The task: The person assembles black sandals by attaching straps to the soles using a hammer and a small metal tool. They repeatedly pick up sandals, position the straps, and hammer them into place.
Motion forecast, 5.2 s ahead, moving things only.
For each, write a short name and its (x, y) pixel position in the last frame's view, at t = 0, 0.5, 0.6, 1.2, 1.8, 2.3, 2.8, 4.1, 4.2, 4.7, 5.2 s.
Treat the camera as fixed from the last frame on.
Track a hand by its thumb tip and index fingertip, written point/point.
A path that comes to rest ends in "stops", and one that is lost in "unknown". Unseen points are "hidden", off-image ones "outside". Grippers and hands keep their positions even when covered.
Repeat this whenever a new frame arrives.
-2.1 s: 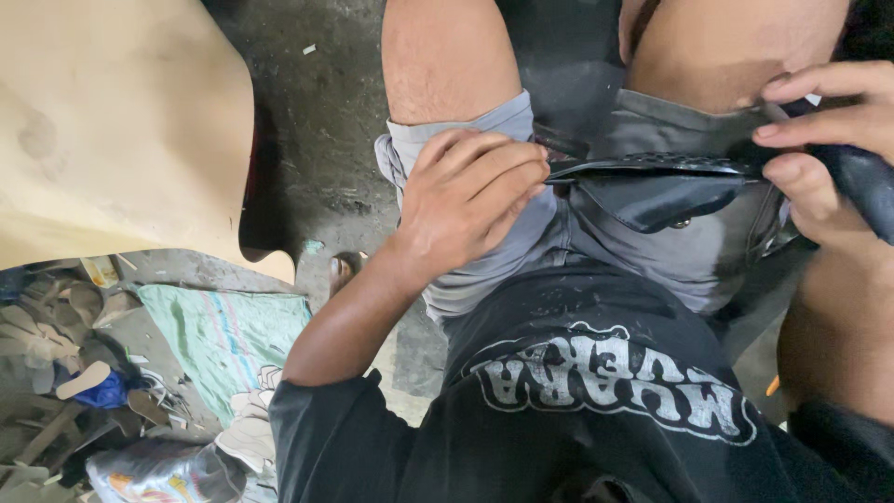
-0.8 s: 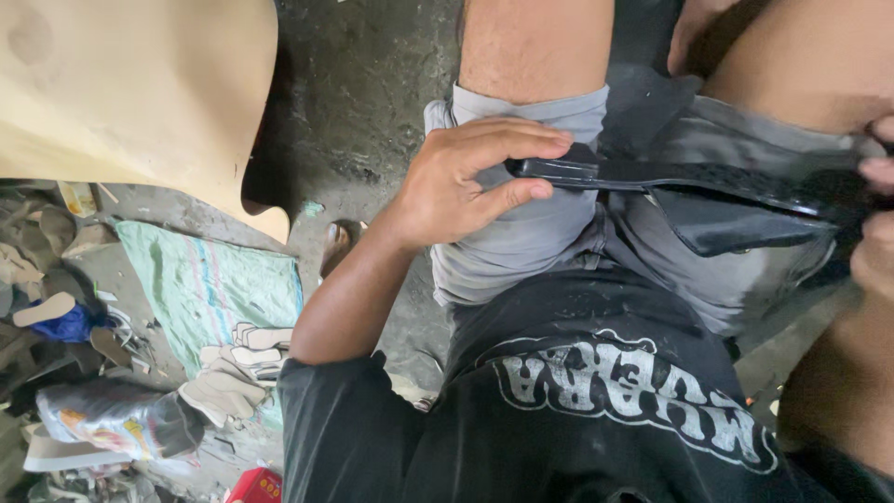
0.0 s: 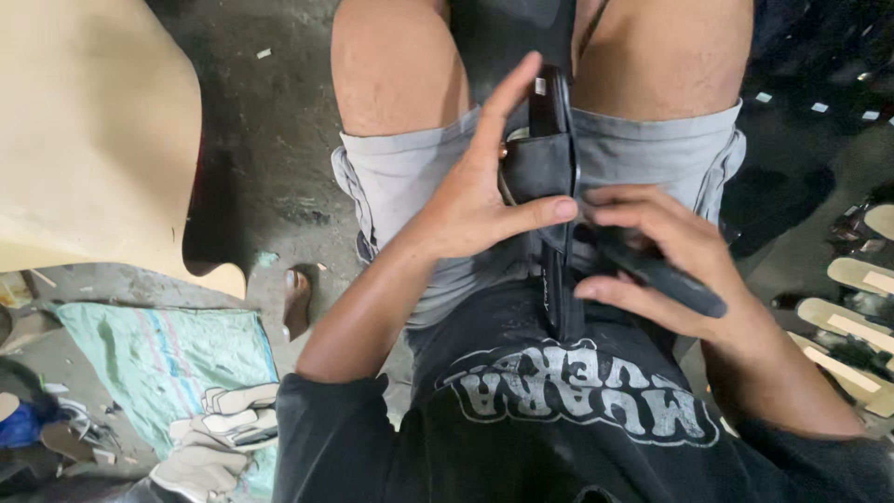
black sandal with gold ornament: (553, 196) (577, 197) (579, 198) (570, 207) (570, 162) (580, 180) (584, 196) (556, 264) (554, 266) (561, 284) (582, 241)
black-handled hammer: (650, 268) (672, 291) (669, 289) (701, 203) (701, 233) (733, 262) (725, 288) (668, 307) (664, 309) (663, 303) (667, 316)
left hand: (572, 216)/(529, 62) (570, 277)/(580, 105) (572, 281)/(585, 103) (568, 232)/(586, 114) (584, 219)/(559, 59) (598, 241)/(589, 131) (593, 245)/(603, 172) (560, 312)/(596, 246) (561, 310)/(596, 248) (564, 308)/(599, 271) (601, 290)/(586, 181)
right hand: (587, 283)/(598, 228) (614, 293)/(617, 272) (611, 291)/(613, 272) (628, 183)/(641, 168) (637, 225)/(649, 203) (648, 263)/(651, 235) (637, 269)/(650, 245) (613, 312)/(616, 297) (611, 313)/(614, 296) (614, 310)/(615, 290) (605, 291)/(624, 258)

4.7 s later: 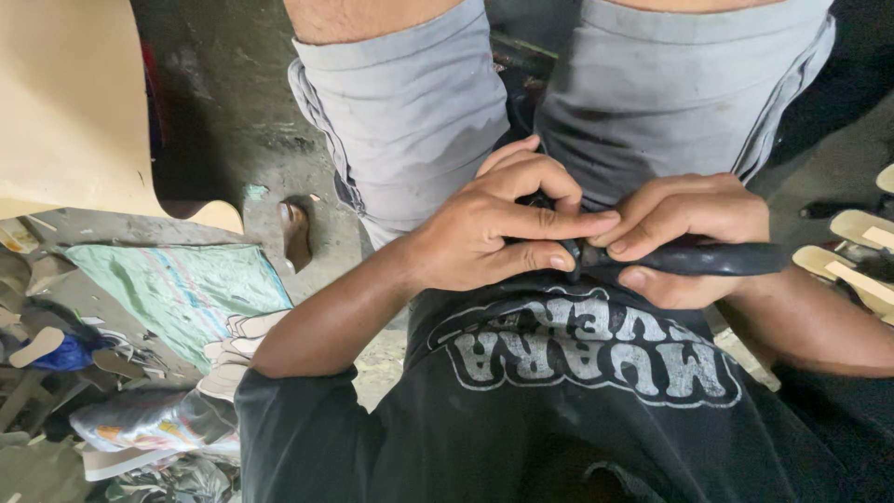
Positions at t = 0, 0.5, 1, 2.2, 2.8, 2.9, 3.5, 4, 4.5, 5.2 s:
black sandal with gold ornament: (562, 246) (585, 194) (557, 159) (581, 156) (594, 176) (596, 175) (606, 188) (608, 194) (627, 159) (550, 42)
black-handled hammer: (684, 260) (688, 276) (700, 265) (736, 178) (737, 229) (734, 243) (753, 237) (752, 195) (746, 269) (678, 207)
left hand: (565, 273)/(606, 228) (608, 251)/(586, 121) (568, 259)/(575, 120) (563, 247)/(553, 64) (572, 240)/(593, 107) (573, 239)/(594, 106) (581, 236)/(606, 122) (582, 230)/(607, 135) (599, 229)/(630, 96) (540, 139)/outside
right hand: (625, 268)/(627, 247) (614, 248)/(638, 209) (636, 276)/(634, 252) (641, 206)/(637, 181) (641, 249)/(640, 232) (642, 252)/(645, 234) (652, 262)/(648, 237) (657, 250)/(642, 229) (680, 250)/(648, 209) (579, 204)/(596, 126)

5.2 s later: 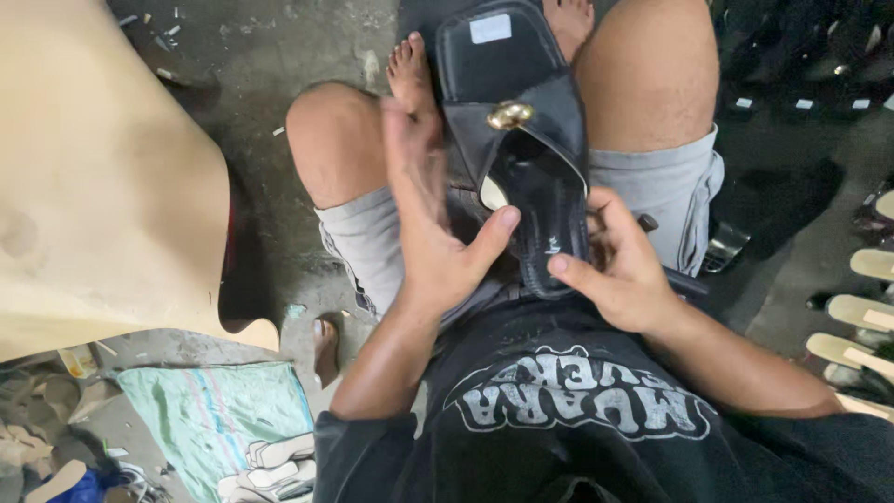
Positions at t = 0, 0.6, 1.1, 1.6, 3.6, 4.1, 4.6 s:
black sandal with gold ornament: (520, 147) (499, 166) (496, 226) outside hidden hidden hidden
left hand: (506, 208)/(404, 115) (496, 196)/(481, 150) (475, 170)/(487, 127) outside (434, 44)/(405, 1) outside outside
right hand: (556, 262)/(564, 202) (535, 206)/(520, 189) (540, 247)/(520, 242) (706, 51)/(688, 51) unknown

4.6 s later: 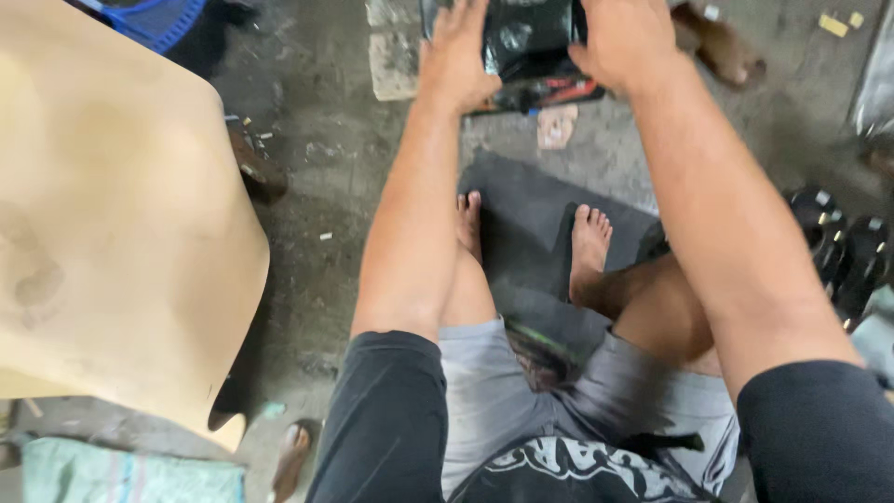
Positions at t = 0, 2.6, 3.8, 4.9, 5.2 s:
black rubber sole: (531, 31) (573, 85) (610, 289) (641, 253) (641, 253)
left hand: (489, 78)/outside (543, 125)/(537, 107) (591, 283)/(592, 262) (575, 107)/(532, 52) (568, 96)/(527, 41)

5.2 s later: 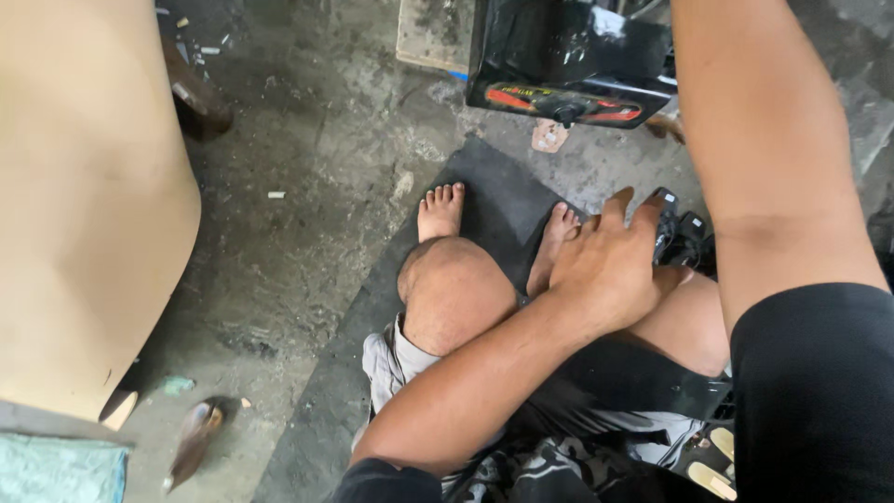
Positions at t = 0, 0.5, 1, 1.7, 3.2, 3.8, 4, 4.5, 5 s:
black rubber sole: (636, 380) (636, 380) (636, 380) (686, 431) outside outside outside (631, 462) (605, 451)
black sandal upper with tan underside: hidden hidden hidden (592, 468) outside (583, 487) (577, 484) (657, 447) (616, 434)
left hand: (682, 275)/(656, 192) (671, 280)/(645, 204) (690, 230)/(610, 121) (605, 426)/(616, 383) outside/(644, 465) outside/(628, 462) outside/(618, 457) (561, 491)/(554, 410) (580, 502)/(554, 487)

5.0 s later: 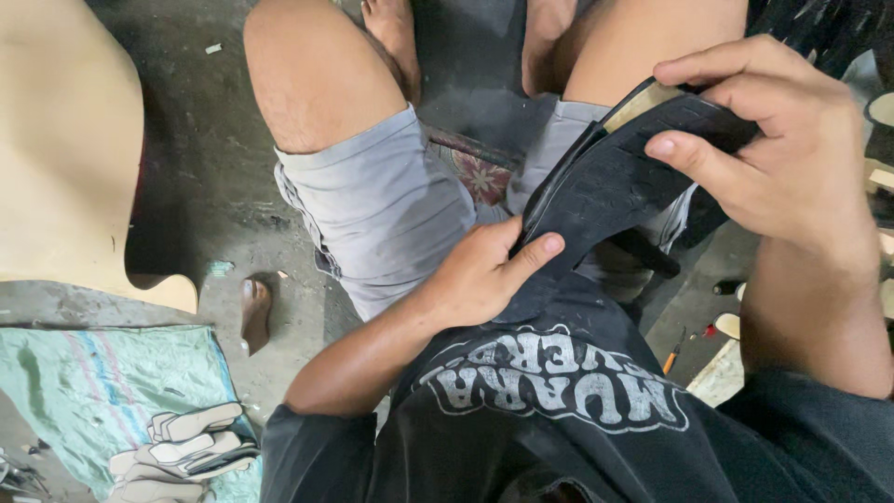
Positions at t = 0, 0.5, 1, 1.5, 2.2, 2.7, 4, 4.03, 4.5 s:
black rubber sole: (615, 189) (585, 191) (544, 208) (543, 205) (581, 202) (593, 142) (582, 137) stops
black sandal upper with tan underside: (587, 147) (566, 136) (552, 127) (570, 106) (596, 111) (541, 173) (554, 175) (554, 176) (560, 172)
left hand: (556, 243)/(545, 246) (539, 209)/(515, 127) (541, 162)/(532, 125) (557, 132)/(553, 98) (574, 123)/(569, 113) (445, 119)/(430, 90) (621, 200)/(628, 161) (621, 199)/(628, 160) (605, 188)/(616, 155)
right hand: (656, 142)/(696, 115) (655, 126)/(682, 101) (610, 127)/(640, 105) (615, 122)/(645, 96) (643, 113)/(642, 106) (649, 182)/(682, 137) (616, 192)/(645, 153) (616, 188)/(646, 151) (608, 191)/(634, 152)

